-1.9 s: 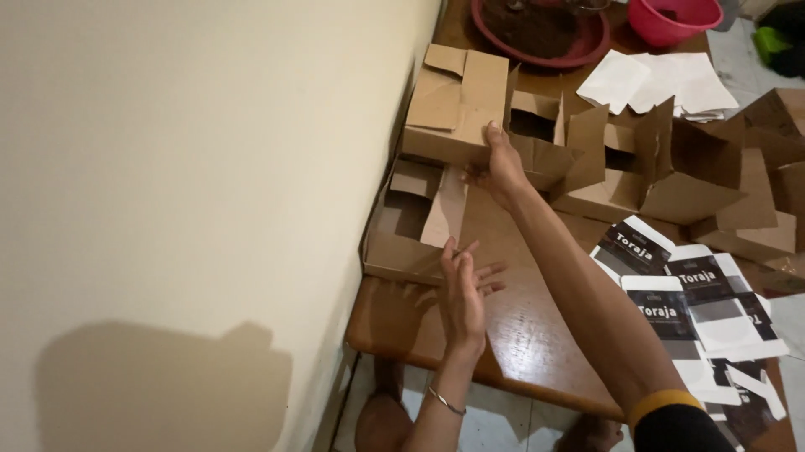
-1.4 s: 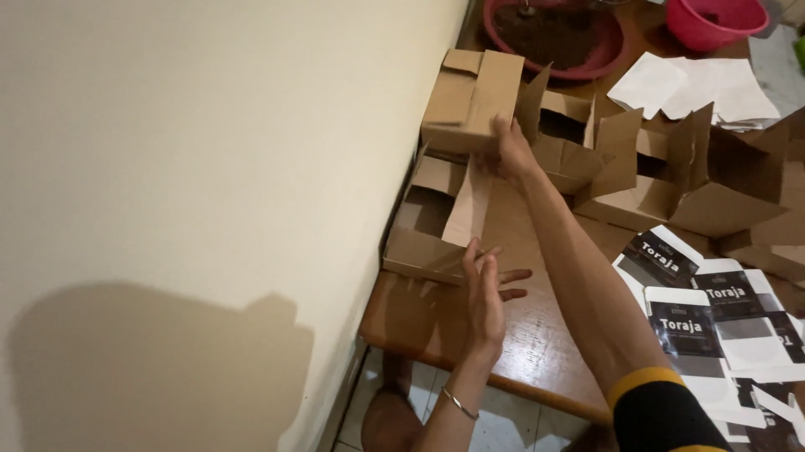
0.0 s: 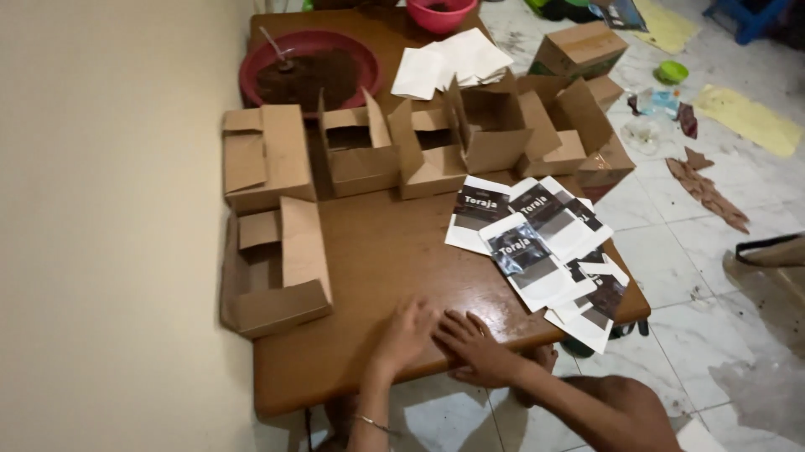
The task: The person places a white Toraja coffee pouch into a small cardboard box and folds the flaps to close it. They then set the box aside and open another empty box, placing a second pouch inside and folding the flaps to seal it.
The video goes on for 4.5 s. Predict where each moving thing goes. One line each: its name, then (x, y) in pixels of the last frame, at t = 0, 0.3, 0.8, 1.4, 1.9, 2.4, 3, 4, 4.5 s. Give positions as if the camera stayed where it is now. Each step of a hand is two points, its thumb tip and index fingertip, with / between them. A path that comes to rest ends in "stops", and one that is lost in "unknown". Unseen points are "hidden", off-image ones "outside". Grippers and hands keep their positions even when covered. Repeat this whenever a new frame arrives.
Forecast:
open small cardboard box: (357, 148) (357, 148) (357, 148) (357, 148) (357, 148) (357, 148) (357, 148) (366, 142) (376, 174)
left hand: (432, 312)/(425, 301) (448, 335)/(434, 311) (453, 326)/(444, 305) (464, 309)/(463, 295) (450, 304)/(450, 290) (418, 292)/(408, 280) (416, 228)/(405, 204) (353, 183)/(356, 183) (384, 237)/(377, 235)
right hand: (452, 373)/(431, 326) (452, 372)/(435, 325) (459, 334)/(447, 318) (461, 318)/(460, 310) (454, 309)/(449, 305) (456, 319)/(445, 301) (451, 335)/(441, 304) (457, 333)/(447, 301) (458, 327)/(446, 303)

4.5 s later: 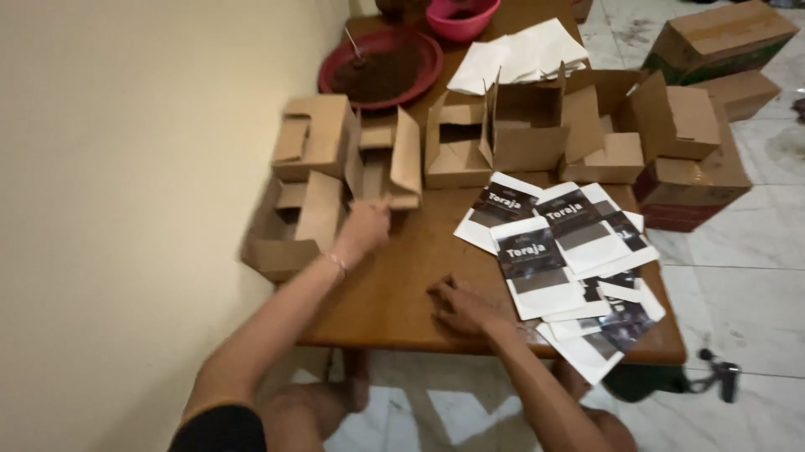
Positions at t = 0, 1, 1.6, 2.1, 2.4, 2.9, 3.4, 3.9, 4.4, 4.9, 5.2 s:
open small cardboard box: (385, 166) (420, 279) (420, 279) (436, 292) (439, 283) (443, 292) (444, 291) (446, 288) (452, 296) stops
open small cardboard box: (459, 142) (459, 142) (459, 142) (459, 142) (459, 142) (459, 142) (459, 142) (404, 161) (365, 168) (343, 161) (343, 161)
open cardboard box with upright flaps: (528, 122) (528, 122) (528, 122) (528, 122) (528, 122) (528, 122) (528, 122) (468, 134) (422, 137) (390, 136) (390, 136)
open cardboard box with wide flaps: (606, 128) (606, 128) (606, 128) (606, 128) (606, 128) (602, 132) (582, 134) (549, 131) (491, 134) (452, 135) (452, 135)
left hand: (379, 221)/(377, 219) (385, 337)/(386, 312) (358, 256)/(346, 261) (401, 266)/(387, 262) (402, 261)/(390, 257) (400, 271)/(393, 260) (402, 270)/(397, 258) (401, 268)/(398, 260) (406, 270)/(403, 263) (400, 273)/(401, 267) (401, 273)/(399, 269)
right hand: (434, 313)/(431, 290) (477, 303)/(475, 289) (532, 299)/(529, 282) (626, 180)/(652, 188) (664, 139)/(706, 145) (656, 160)/(662, 158) (629, 168)/(626, 165) (605, 154)/(601, 151) (540, 168)/(540, 162) (511, 173)/(525, 140) (379, 235)/(380, 220)

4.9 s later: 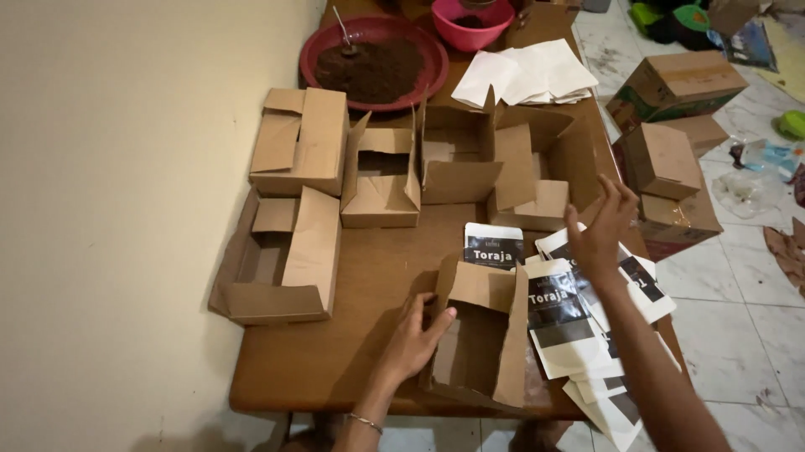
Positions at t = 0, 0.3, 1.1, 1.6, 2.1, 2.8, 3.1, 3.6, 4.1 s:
open small cardboard box: (478, 334) (476, 331) (486, 326) (492, 319) (488, 322) (496, 321) (494, 317) (484, 306) (460, 303)
open cardboard box with upright flaps: (458, 151) (458, 151) (458, 151) (458, 151) (460, 153) (454, 207) stops
open cardboard box with wide flaps: (543, 168) (543, 168) (543, 168) (543, 168) (543, 168) (541, 164) (537, 192) stops
left hand: (452, 310)/(432, 294) (448, 308)/(425, 295) (441, 306)/(418, 299) (441, 309)/(421, 301) (439, 311)/(417, 303) (464, 338)/(432, 310) (459, 340)/(430, 309) (449, 328)/(433, 308) (440, 339)/(402, 308)
right hand: (567, 208)/(593, 178) (420, 259)/(413, 237) (373, 234)/(377, 217) (559, 194)/(553, 181) (484, 178)/(478, 172) (575, 208)/(570, 206) (574, 228)/(596, 210) (505, 358)/(529, 314) (510, 324)/(509, 303)

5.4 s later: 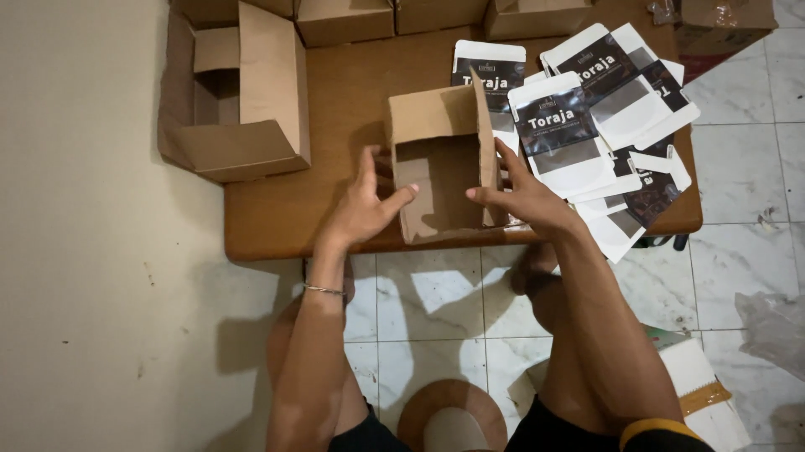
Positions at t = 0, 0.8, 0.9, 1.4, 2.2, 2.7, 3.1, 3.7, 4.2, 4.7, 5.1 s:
open small cardboard box: (441, 162) (421, 169) (428, 169) (443, 169) (447, 168) (441, 164) (435, 168) (436, 169) stops
left hand: (420, 188)/(373, 146) (391, 175)/(356, 144) (401, 176)/(367, 143) (413, 172)/(381, 141) (410, 174)/(379, 148) (396, 177)/(366, 153) (368, 194)/(337, 149) (400, 193)/(377, 156) (401, 190)/(380, 145) (396, 170)/(393, 114) (400, 164)/(391, 95)
right hand: (465, 195)/(498, 141) (445, 190)/(469, 146) (454, 189)/(478, 147) (473, 191)/(491, 148) (507, 195)/(543, 142) (486, 187)/(504, 160) (490, 188)/(505, 161) (480, 236)/(497, 154) (480, 244)/(494, 151) (477, 251)/(491, 156) (477, 248)/(491, 158)

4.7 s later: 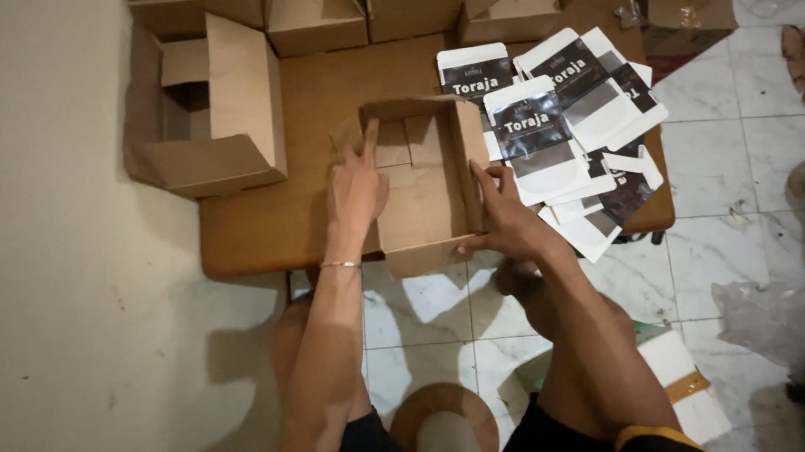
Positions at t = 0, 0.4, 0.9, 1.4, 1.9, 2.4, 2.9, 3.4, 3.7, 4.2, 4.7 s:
open small cardboard box: (420, 180) (424, 177) (426, 179) (427, 183) (426, 185) (430, 185) (432, 183) (453, 206) (418, 191) (410, 180) (410, 180)
left hand: (378, 175)/(373, 119) (382, 169)/(371, 100) (374, 178)/(360, 109) (380, 176)/(359, 109) (375, 170)/(358, 108) (383, 169)/(362, 106) (388, 161)/(366, 105) (549, 257)/(539, 206) (476, 251)/(490, 220) (558, 246)/(556, 182) (564, 231)/(544, 180)
right hand: (462, 255)/(473, 160) (462, 253)/(473, 161) (458, 259)/(472, 168) (459, 258)/(472, 166) (458, 261)/(472, 166) (466, 258)/(477, 167) (472, 231)/(485, 170) (536, 189)/(537, 186) (594, 199)/(591, 196) (617, 200)/(642, 187) (612, 181)/(623, 171)

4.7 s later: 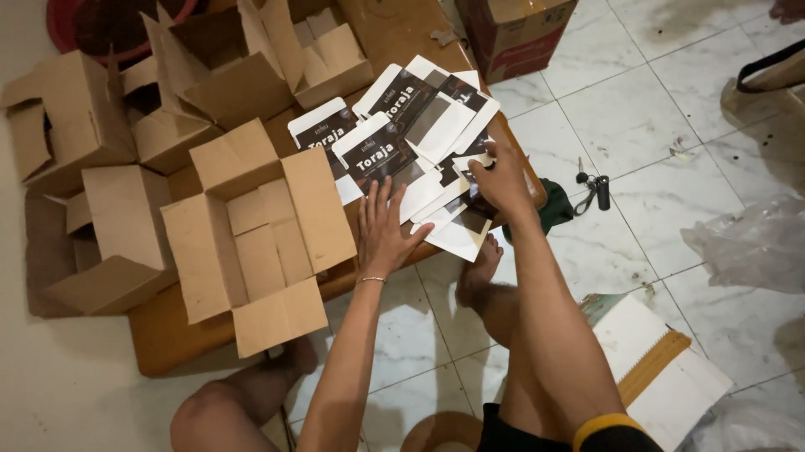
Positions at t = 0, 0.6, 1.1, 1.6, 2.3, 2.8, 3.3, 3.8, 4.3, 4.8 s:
white and black Toraja coffee pouch: (414, 112) (410, 112) (406, 102) (357, 125) stops
white and black Toraja coffee pouch: (453, 90) (446, 90) (440, 83) (379, 97) (401, 115) (401, 115) (409, 113) (409, 107) (412, 126) (412, 125)
left hand: (434, 224)/(404, 186) (424, 217)/(401, 191) (423, 217)/(399, 190) (415, 222)/(392, 188) (419, 212)/(396, 187) (390, 166)/(352, 166) (398, 162)/(344, 162) (378, 154)/(374, 158) (417, 174)/(405, 152) (382, 196)/(358, 190)
right hand: (468, 163)/(486, 148) (428, 136)/(452, 136) (432, 129)/(443, 126) (374, 155)/(397, 140) (420, 174)/(438, 153) (434, 183)/(448, 161) (462, 176)/(450, 167) (461, 178)/(457, 168) (451, 187)/(463, 160) (421, 195)/(424, 162)

